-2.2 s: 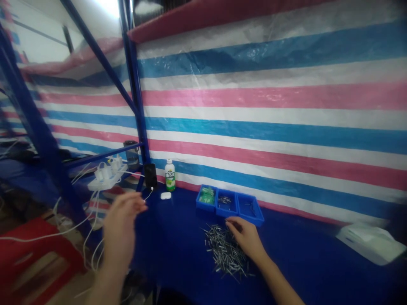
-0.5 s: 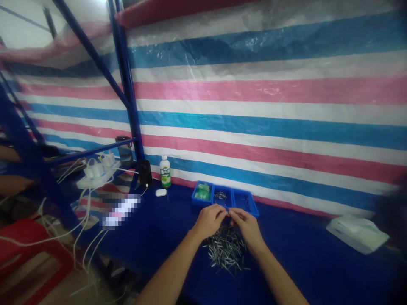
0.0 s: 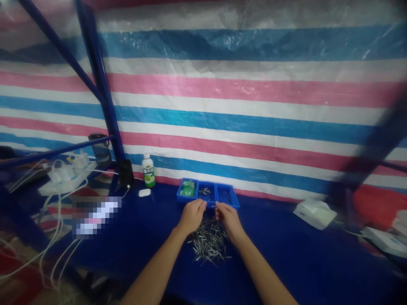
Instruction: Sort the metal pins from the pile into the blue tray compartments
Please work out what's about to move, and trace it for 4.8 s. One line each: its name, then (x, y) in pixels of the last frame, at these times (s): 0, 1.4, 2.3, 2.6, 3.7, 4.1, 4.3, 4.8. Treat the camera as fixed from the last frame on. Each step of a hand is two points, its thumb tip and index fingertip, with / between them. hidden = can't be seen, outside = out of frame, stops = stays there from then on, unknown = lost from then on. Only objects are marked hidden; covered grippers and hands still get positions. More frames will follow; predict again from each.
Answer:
left hand: (205, 202)/(205, 212) (198, 218)/(202, 214) (201, 215)/(204, 212) (201, 213)/(205, 211) unknown
right hand: (216, 202)/(216, 212) (214, 218)/(211, 221) (213, 209)/(209, 207) (217, 202)/(216, 205) (215, 206)/(214, 209) (213, 207)/(212, 210) (211, 209)/(209, 212) (206, 221)/(205, 219)

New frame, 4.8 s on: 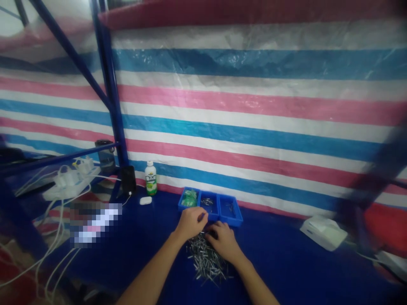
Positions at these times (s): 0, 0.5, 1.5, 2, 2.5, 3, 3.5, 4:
metal pin: hidden hidden (209, 226) (210, 219) (223, 215) hidden hidden hidden
left hand: (208, 211)/(209, 216) (204, 223)/(204, 224) (208, 227)/(208, 228) (210, 219)/(208, 225) (205, 215)/(203, 220) (205, 220)/(205, 222) (205, 222)/(205, 224) (206, 224)/(206, 225)
right hand: (208, 232)/(207, 229) (212, 229)/(209, 230) (213, 225)/(210, 228) (212, 225)/(206, 218) (224, 210)/(224, 219) (211, 228)/(210, 226) (213, 228)/(212, 231) (214, 229)/(211, 230)

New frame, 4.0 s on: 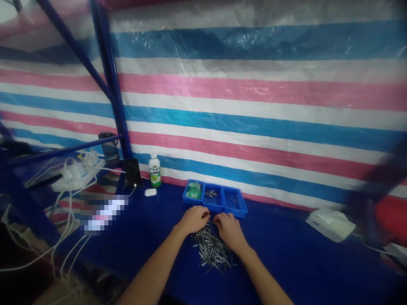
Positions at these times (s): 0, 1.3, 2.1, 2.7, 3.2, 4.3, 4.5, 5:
left hand: (209, 216)/(209, 217) (210, 204)/(209, 212) (206, 216)/(208, 217) (208, 216)/(209, 216) (209, 216)/(210, 216) (121, 202)/(117, 207) (153, 196)/(151, 196) (208, 208)/(209, 211)
right hand: (218, 221)/(214, 222) (226, 204)/(224, 211) (217, 221)/(214, 221) (219, 211)/(215, 206) (225, 204)/(223, 210) (215, 213)/(213, 213) (213, 219)/(212, 216) (217, 223)/(210, 221)

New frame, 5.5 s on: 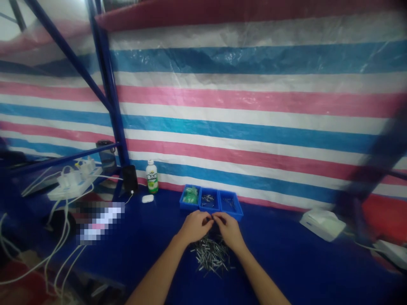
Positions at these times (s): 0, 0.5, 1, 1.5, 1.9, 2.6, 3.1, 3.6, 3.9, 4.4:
metal pin: (212, 217) (210, 214) (216, 210) (216, 210) (225, 204) (229, 211) hidden hidden hidden hidden
metal pin: hidden hidden hidden hidden hidden hidden hidden hidden (213, 217) (220, 209)
left hand: (212, 221)/(212, 222) (210, 216)/(211, 221) (123, 204)/(127, 202) (154, 192)/(157, 194) (202, 211)/(204, 214) (202, 208)/(202, 213) (202, 207)/(202, 212) (204, 211)/(205, 215) stops
right hand: (216, 216)/(212, 216) (215, 220)/(208, 215) (219, 214)/(213, 209) (217, 213)/(216, 209) (230, 206)/(229, 207) (232, 205)/(234, 214) (220, 210)/(218, 209) (219, 225)/(216, 226) (218, 218)/(214, 220) (224, 208)/(223, 207)

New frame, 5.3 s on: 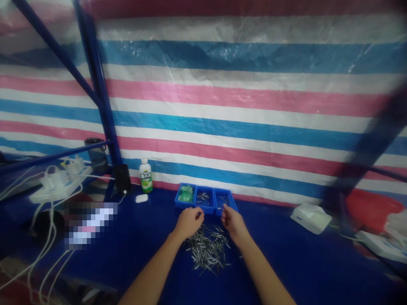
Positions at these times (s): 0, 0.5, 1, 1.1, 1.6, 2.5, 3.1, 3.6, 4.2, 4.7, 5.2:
metal pin: hidden hidden hidden hidden hidden hidden hidden hidden (206, 215) (220, 208) hidden
left hand: (202, 214)/(203, 217) (153, 194)/(154, 192) (205, 219)/(208, 222) (203, 217)/(206, 219) (204, 214)/(205, 218) (204, 217)/(204, 218) (204, 218)/(206, 218) (204, 218)/(205, 218) (203, 217)/(205, 218) stops
right hand: (224, 203)/(223, 208) (209, 223)/(209, 223) (210, 225)/(210, 228) (211, 224)/(209, 227) (210, 214)/(207, 211) (210, 226)/(212, 227) (210, 230)/(210, 232) (211, 226)/(210, 229) (211, 214)/(207, 215) (220, 203)/(222, 213) (218, 202)/(216, 203)

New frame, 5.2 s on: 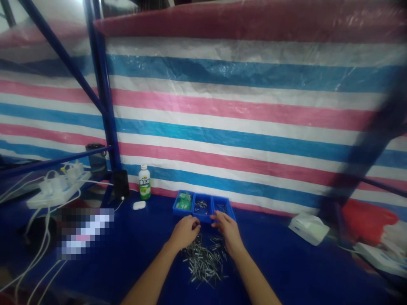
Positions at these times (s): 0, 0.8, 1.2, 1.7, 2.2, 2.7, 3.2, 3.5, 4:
left hand: (199, 225)/(200, 225) (196, 231)/(198, 233) (196, 231)/(199, 232) (197, 230)/(199, 232) (194, 231)/(197, 232) (195, 232)/(197, 233) (196, 231)/(197, 232) (196, 226)/(198, 228) (59, 255)/(50, 251)
right hand: (217, 211)/(214, 212) (211, 234)/(208, 235) (212, 219)/(207, 218) (211, 214)/(209, 218) (202, 235)/(199, 234) (202, 235)/(201, 235) (205, 231)/(202, 234) (208, 229)/(205, 230) (211, 232)/(207, 232)

